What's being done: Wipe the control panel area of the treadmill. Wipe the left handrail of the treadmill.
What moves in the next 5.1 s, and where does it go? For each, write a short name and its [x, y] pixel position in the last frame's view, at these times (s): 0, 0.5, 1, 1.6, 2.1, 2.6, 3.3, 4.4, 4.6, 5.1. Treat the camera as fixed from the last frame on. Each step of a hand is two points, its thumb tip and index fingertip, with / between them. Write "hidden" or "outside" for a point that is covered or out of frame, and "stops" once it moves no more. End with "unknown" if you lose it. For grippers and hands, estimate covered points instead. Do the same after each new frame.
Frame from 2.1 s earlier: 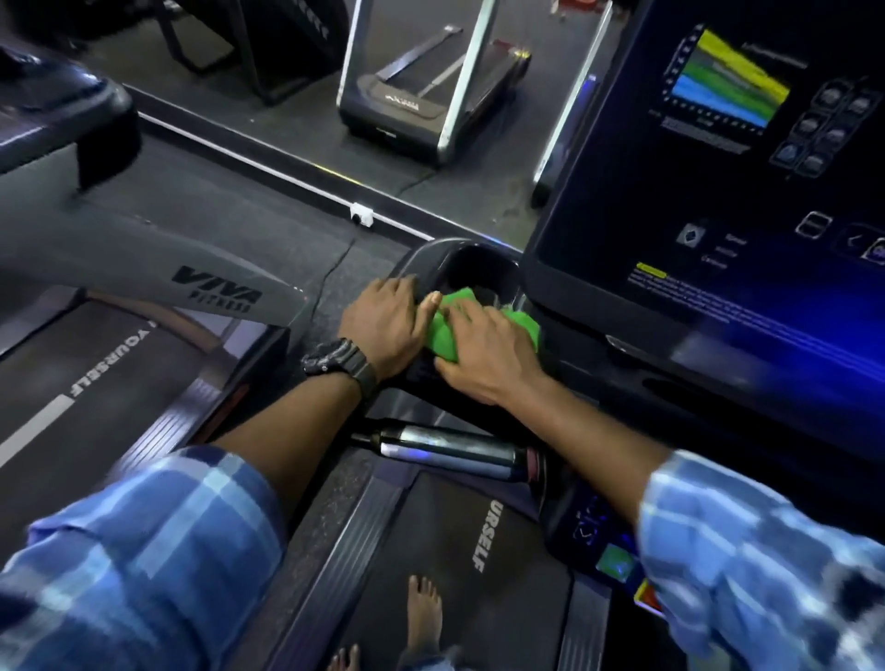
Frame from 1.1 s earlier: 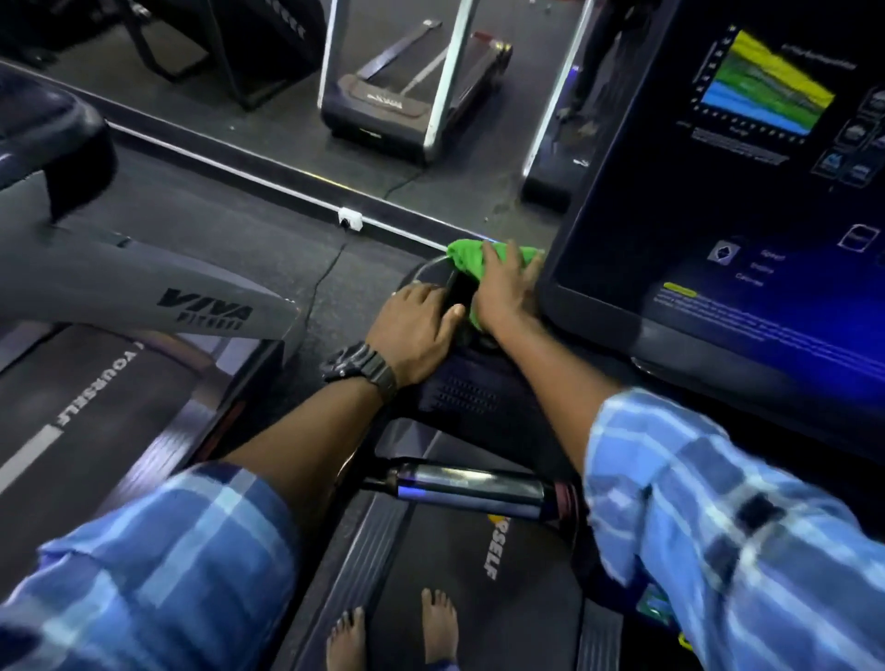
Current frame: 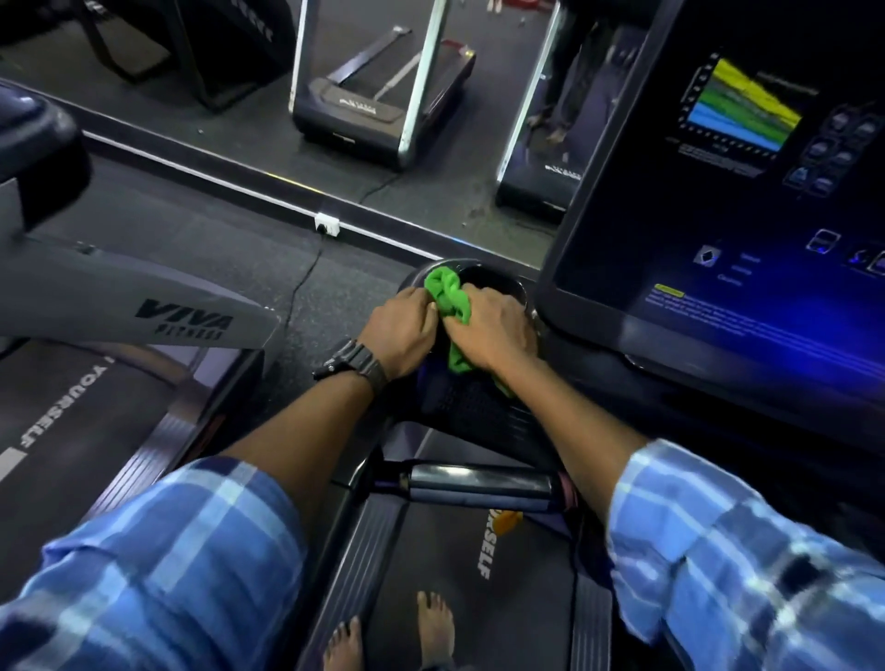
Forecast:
green microfiber cloth: [459, 313] [499, 366] [445, 374] [341, 450] [333, 545] [310, 621] outside [317, 536] [296, 604] [289, 595]
left hand: [435, 302]/[426, 315] [410, 362]/[405, 357] [380, 425]/[364, 422] [313, 597]/[292, 598] [287, 660]/[272, 657] outside outside outside outside outside
right hand: [446, 316]/[463, 309] [516, 399]/[476, 389] [450, 382]/[417, 349] [309, 506]/[293, 473] [321, 597]/[282, 539] [320, 657]/[260, 591] outside [338, 529]/[353, 502] [309, 604]/[326, 550] [242, 619]/[246, 563]

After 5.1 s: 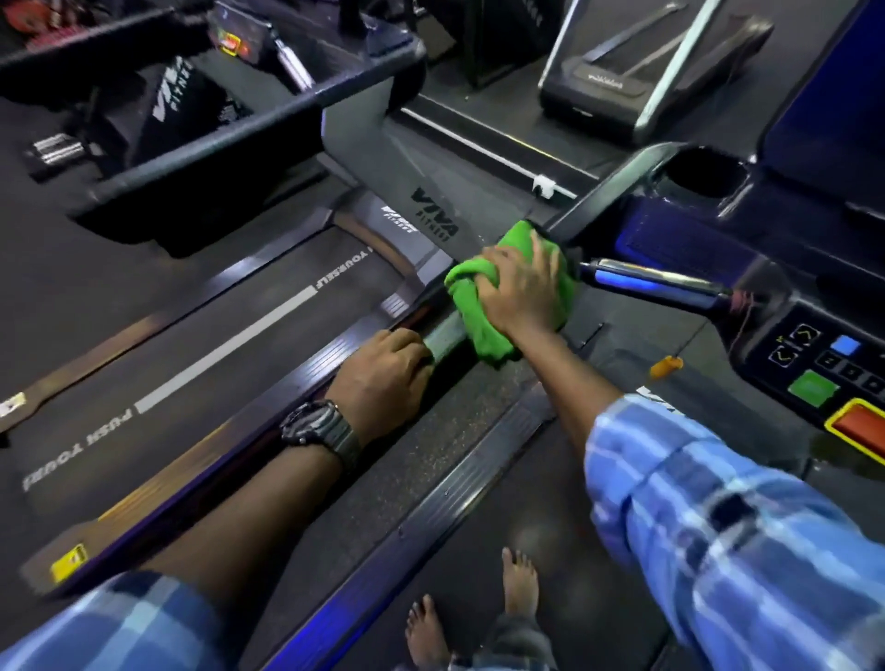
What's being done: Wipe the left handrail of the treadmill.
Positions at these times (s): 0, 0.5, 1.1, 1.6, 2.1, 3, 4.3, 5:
green microfiber cloth: [506, 288] [466, 330] [429, 366] [418, 376] [424, 379] [381, 424] [305, 484] [296, 500]
left hand: [430, 365]/[421, 370] [405, 390]/[402, 394] [344, 428]/[333, 436] [323, 449]/[320, 451] [317, 462]/[320, 460] [289, 469]/[299, 463] [309, 425]/[335, 407] [221, 419]/[277, 461]
right hand: [483, 279]/[487, 264] [415, 326]/[423, 313] [441, 388]/[404, 354] [403, 372]/[394, 352] [355, 380]/[363, 356] [359, 425]/[405, 412] [230, 467]/[262, 440] [305, 480]/[340, 461]

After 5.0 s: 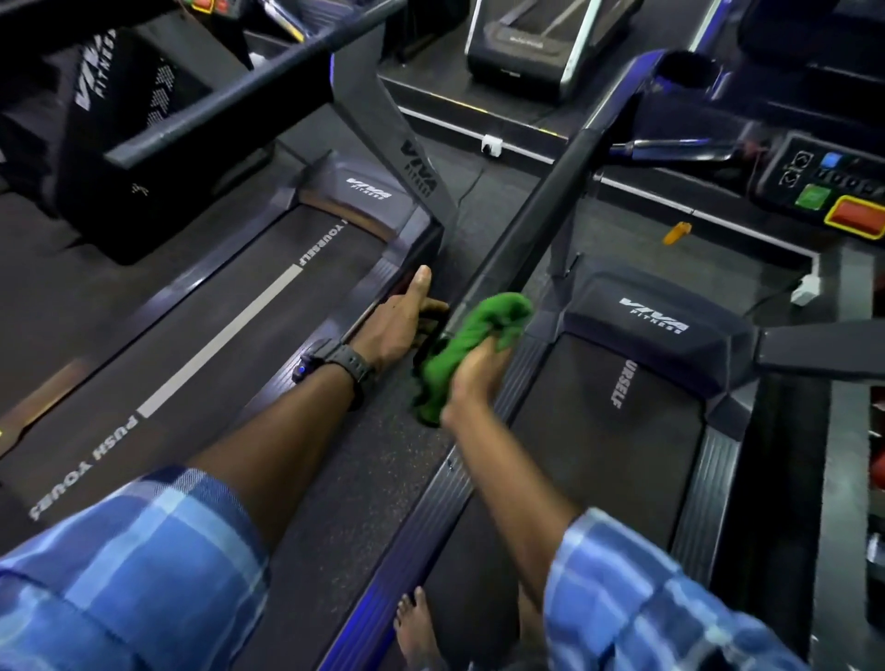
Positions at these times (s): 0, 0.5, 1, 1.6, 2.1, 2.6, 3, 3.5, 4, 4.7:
green microfiber cloth: [467, 349] [471, 354] [474, 359] [474, 306] [478, 329] [460, 354] [464, 339] [472, 301] [422, 323] [480, 205]
left hand: [426, 266]/[453, 313] [398, 280]/[434, 336] [403, 271]/[438, 319] [417, 227]/[454, 299] [426, 256]/[477, 288] [443, 257]/[467, 281] [453, 244]/[504, 233] [502, 206]/[553, 193] [512, 212]/[551, 191] [542, 155]/[577, 150]

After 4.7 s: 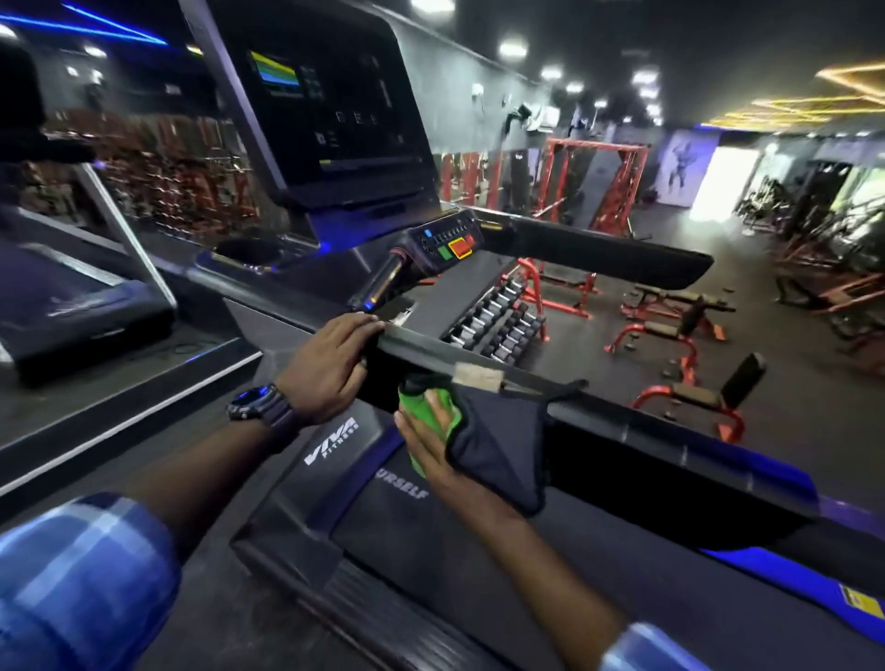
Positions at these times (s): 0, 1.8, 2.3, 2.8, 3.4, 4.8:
green microfiber cloth: [473, 434] [801, 498] [772, 495] [827, 533] hidden hidden
left hand: [361, 362]/[376, 328] [763, 503]/[706, 459] [744, 508]/[701, 450] [766, 586]/[706, 505] unknown
right hand: [385, 479]/[404, 392] [804, 475]/[745, 474] [795, 485]/[737, 436] [842, 512]/[772, 472] unknown

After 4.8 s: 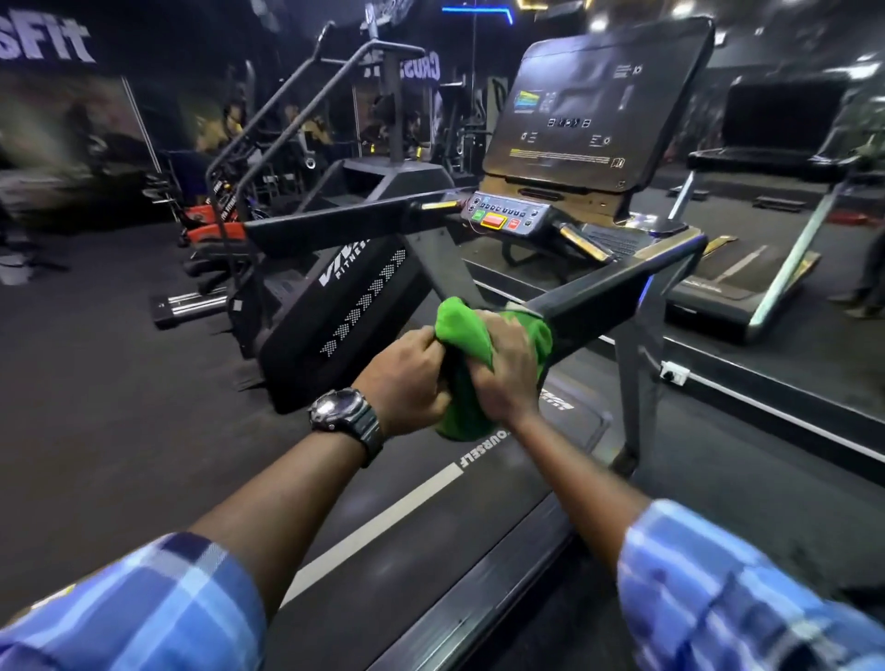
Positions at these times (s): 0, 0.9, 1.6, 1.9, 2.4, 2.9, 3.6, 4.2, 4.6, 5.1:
green microfiber cloth: [484, 362] [487, 388] [570, 325] [581, 306] [593, 287] [605, 271] [616, 284] [621, 295] [590, 330] [566, 336]
left hand: [442, 386]/[437, 364] [488, 347]/[487, 337] [547, 317]/[516, 332] [550, 319]/[531, 317] [569, 314]/[549, 308] [592, 325]/[562, 299] [628, 312]/[592, 290] [626, 290]/[588, 295] [577, 304]/[573, 304] [486, 317]/[503, 323]
right hand: [465, 348]/[467, 323] [475, 335]/[479, 329] [575, 307]/[578, 325] [582, 284]/[600, 282] [576, 271]/[581, 277] [586, 263]/[589, 262] [618, 282]/[607, 267] [621, 278]/[609, 289] [591, 328]/[591, 318] [564, 325]/[573, 307]

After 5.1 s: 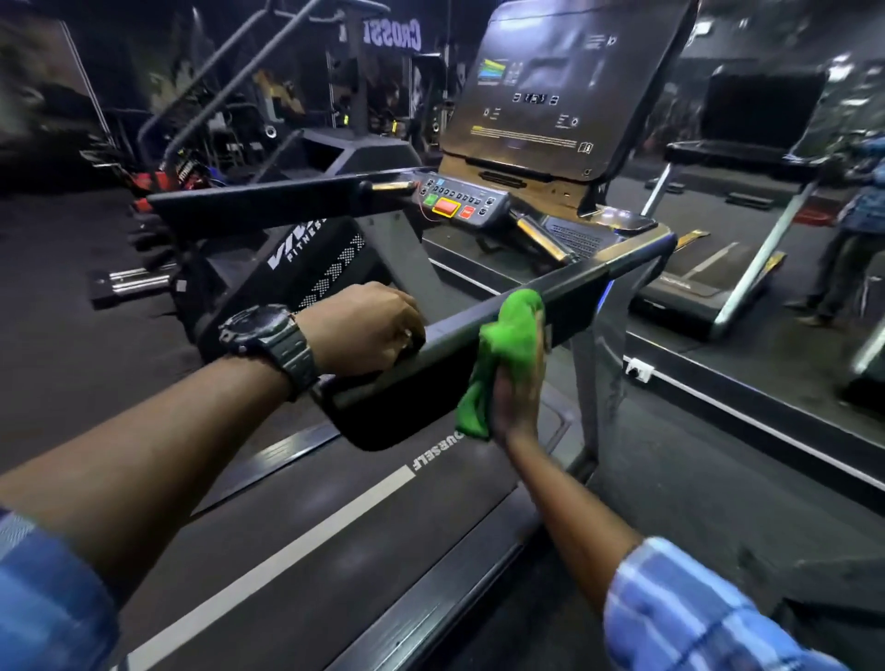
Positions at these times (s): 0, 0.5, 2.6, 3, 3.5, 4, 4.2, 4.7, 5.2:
green microfiber cloth: [503, 357] [377, 411] [345, 407] [350, 361] [388, 368] [410, 344] [447, 310] stops
left hand: [395, 337]/[419, 344] [356, 352]/[358, 355] [425, 315]/[472, 320] [429, 305]/[466, 319] [452, 292]/[479, 310] [484, 287]/[505, 287] [492, 288]/[521, 283] [491, 292]/[526, 284] [496, 288]/[533, 280]
right hand: [499, 344]/[515, 320] [346, 410]/[386, 343] [344, 347]/[398, 408] [330, 363]/[357, 352] [364, 357]/[383, 368] [399, 334]/[431, 346] [445, 310]/[474, 298] [459, 299]/[486, 298] [444, 298]/[462, 310]

